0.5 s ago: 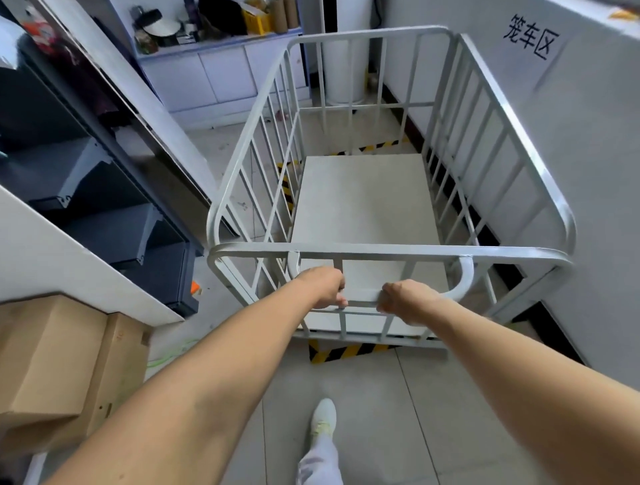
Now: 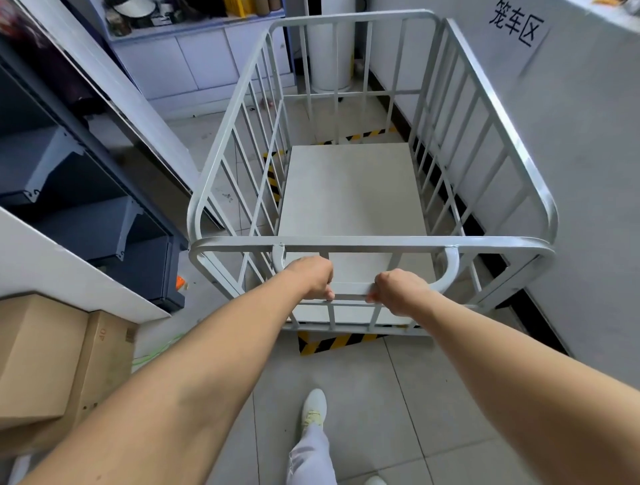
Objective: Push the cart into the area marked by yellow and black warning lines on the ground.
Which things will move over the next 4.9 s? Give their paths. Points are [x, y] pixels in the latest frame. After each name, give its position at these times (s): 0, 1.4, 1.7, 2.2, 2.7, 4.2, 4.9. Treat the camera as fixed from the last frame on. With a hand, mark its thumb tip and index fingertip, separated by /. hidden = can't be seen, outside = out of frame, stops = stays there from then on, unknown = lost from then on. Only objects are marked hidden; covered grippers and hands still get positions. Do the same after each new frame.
white metal cage cart: [353, 195] [350, 196] [352, 195] [365, 195] [371, 190] [406, 176] [435, 177]
left hand: [334, 294]/[317, 293] [331, 291]/[317, 289] [332, 293]/[318, 291] [343, 285]/[326, 287] [348, 277]/[329, 276] [410, 258]/[389, 260] [451, 237]/[433, 242]
right hand: [372, 295]/[380, 292] [370, 292]/[377, 292] [369, 292]/[380, 291] [371, 287]/[379, 284] [381, 283]/[383, 279] [458, 255]/[462, 253] [491, 244]/[491, 234]

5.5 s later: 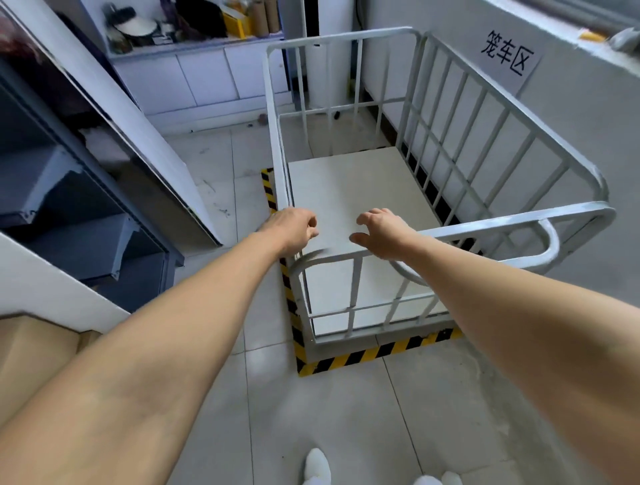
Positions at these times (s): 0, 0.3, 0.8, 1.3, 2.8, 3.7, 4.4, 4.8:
white metal cage cart: [375, 195] [375, 195] [375, 195] [300, 122] [295, 112] [286, 123] [297, 141] [298, 143]
left hand: [316, 228]/[312, 228] [268, 198]/[269, 196] [244, 134]/[247, 135] [244, 107]/[247, 109] [266, 116]/[261, 110] [266, 131]/[279, 129] [278, 154]/[282, 166] [285, 160]/[288, 168]
right hand: [350, 233]/[359, 220] [291, 208]/[303, 196] [262, 154]/[278, 149] [257, 133]/[272, 134] [267, 120]/[270, 141] [266, 149]/[277, 162] [279, 191]/[294, 198] [286, 195]/[304, 203]

